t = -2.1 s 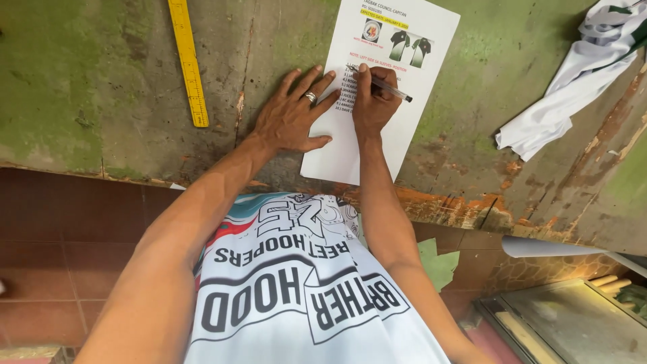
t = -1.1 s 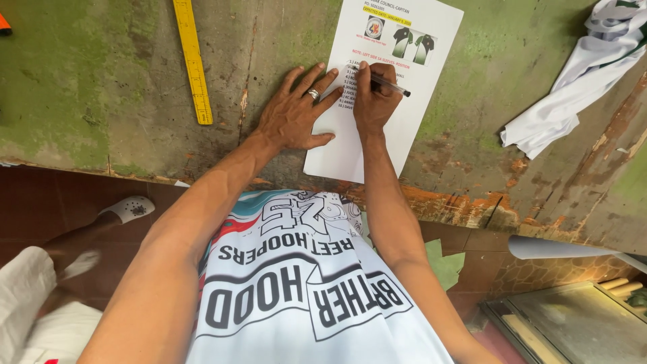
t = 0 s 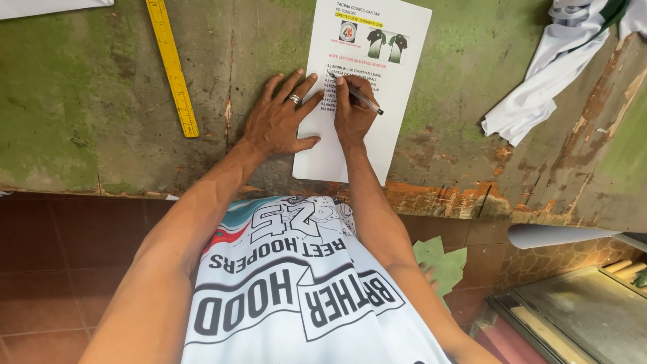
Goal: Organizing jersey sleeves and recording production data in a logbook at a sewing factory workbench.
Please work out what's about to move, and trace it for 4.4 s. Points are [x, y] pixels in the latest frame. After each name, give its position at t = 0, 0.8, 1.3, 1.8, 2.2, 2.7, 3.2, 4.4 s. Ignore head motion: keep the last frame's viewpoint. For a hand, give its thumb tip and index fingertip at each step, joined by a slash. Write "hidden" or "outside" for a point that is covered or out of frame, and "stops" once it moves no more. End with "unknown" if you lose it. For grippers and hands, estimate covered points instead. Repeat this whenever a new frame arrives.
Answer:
clear ballpoint pen: [357, 93] [351, 98] [353, 105] [352, 106] [351, 103] [349, 107] [353, 114] [343, 123]
right hand: [341, 77]/[341, 79] [335, 80]/[334, 84] [337, 88]/[337, 89] [336, 90]/[336, 91] [335, 88]/[335, 93] [333, 96]/[334, 97] [335, 99]/[336, 100] [329, 109]/[330, 108]

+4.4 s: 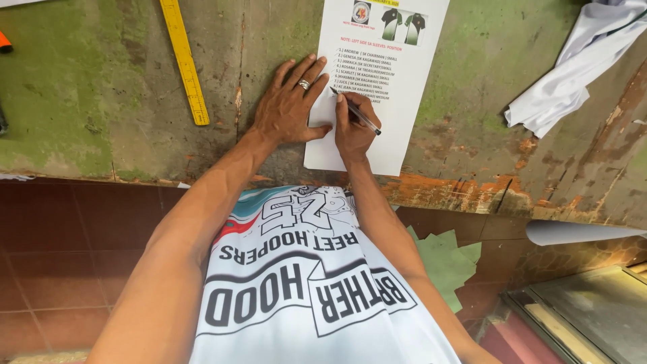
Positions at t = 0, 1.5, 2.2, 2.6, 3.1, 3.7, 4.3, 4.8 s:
clear ballpoint pen: [357, 111] [353, 120] [447, 144] [447, 160] [447, 161] [381, 144] [89, 103] [95, 95]
left hand: [330, 125]/[328, 74] [334, 122]/[329, 73] [334, 125]/[336, 70] [333, 122]/[332, 71] [334, 122]/[330, 77] [190, 175]/[194, 167] [85, 117]/[91, 116] [96, 111]/[88, 125]
right hand: [342, 96]/[343, 95] [337, 104]/[338, 105] [440, 136]/[456, 118] [434, 150]/[454, 143] [428, 150]/[452, 142] [372, 132]/[393, 109] [162, 93]/[160, 60] outside

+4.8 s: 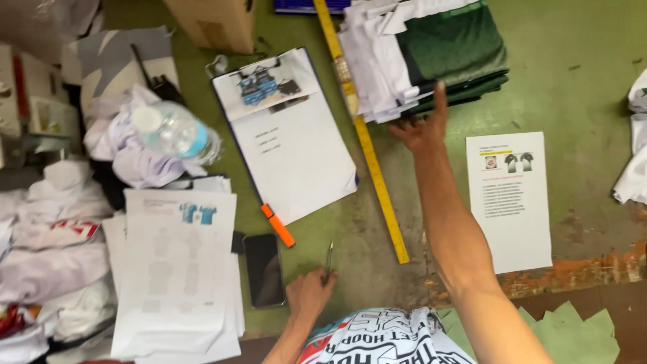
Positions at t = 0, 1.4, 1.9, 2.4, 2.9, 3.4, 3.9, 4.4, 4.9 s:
clear ballpoint pen: [329, 263] [406, 179] [383, 126] [406, 110] [400, 131] [550, 281] [643, 280] [586, 237] outside
printed order sheet with green jerseys: [508, 200] [508, 200] [508, 200] [508, 200] [508, 200] [508, 200] [485, 171] [472, 182] [472, 182]
long yellow ruler: [356, 113] [356, 113] [357, 68] [382, 42] [380, 79] [386, 168] stops
stack of green and white sleeves: [425, 59] outside outside outside outside hidden hidden hidden hidden
blue Valiant record book: [303, 5] [303, 5] outside outside [361, 141] [591, 288] outside [595, 222] outside
left hand: [334, 274]/[325, 285] [382, 185]/[376, 184] outside outside [312, 197]/[291, 180] [502, 312]/[488, 272] [485, 199]/[477, 169] [539, 239]/[519, 218] [584, 245]/[550, 231]
right hand: [438, 87]/[423, 100] [386, 184]/[385, 168] [368, 120]/[374, 98] [394, 111]/[401, 88] [410, 129]/[392, 120] [534, 267]/[542, 246] [629, 268]/[637, 252] [577, 231]/[584, 226] outside

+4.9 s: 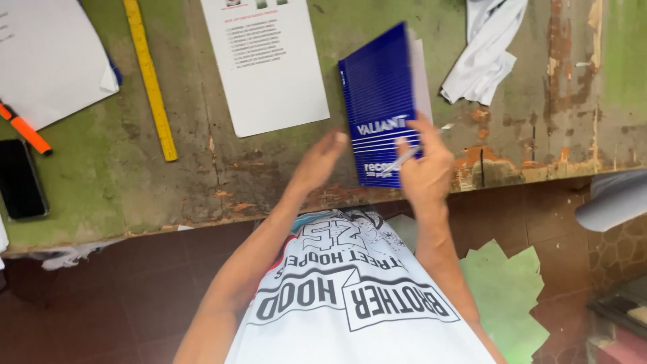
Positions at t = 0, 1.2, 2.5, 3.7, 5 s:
clear ballpoint pen: [409, 154] [391, 173] [323, 157] [340, 84] [311, 88]
blue Valiant record book: [384, 109] [346, 125] [347, 120] stops
left hand: [336, 137]/[334, 132] [299, 152]/[285, 147] [279, 120]/[266, 104] [280, 146]/[280, 115] [282, 146]/[280, 115]
right hand: [396, 145]/[402, 128] [380, 166]/[403, 145] [312, 156]/[306, 141] [327, 67]/[317, 69] [288, 75]/[297, 87]

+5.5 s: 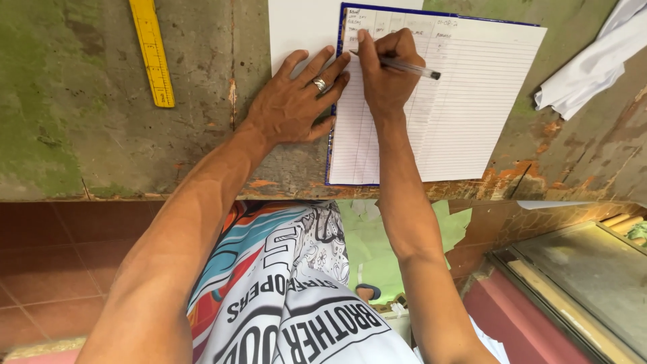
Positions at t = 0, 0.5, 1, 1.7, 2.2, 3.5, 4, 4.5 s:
right hand: [363, 34]/[378, 60] [366, 33]/[375, 59] [369, 32]/[378, 59] [372, 32]/[381, 59] stops

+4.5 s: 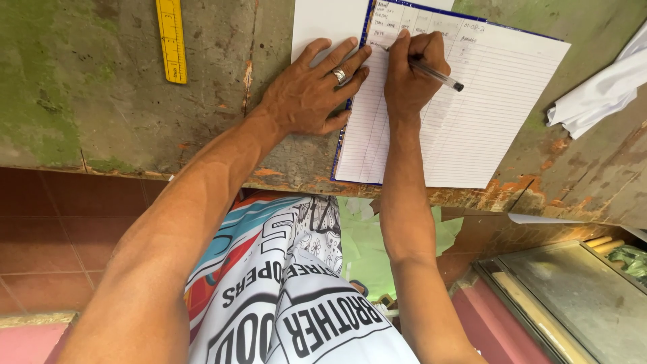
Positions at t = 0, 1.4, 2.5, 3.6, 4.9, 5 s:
clear ballpoint pen: [427, 69] [446, 71] [429, 74] [438, 70] [458, 66] [461, 66]
left hand: [348, 110]/[366, 71] [353, 114]/[376, 73] [350, 113]/[373, 74] [352, 114]/[374, 73] [359, 120]/[382, 79] [366, 119]/[380, 77]
right hand: [406, 31]/[409, 59] [421, 28]/[420, 46] [411, 35]/[415, 64] [418, 29]/[421, 62] [460, 37]/[435, 51] [465, 36]/[437, 53]

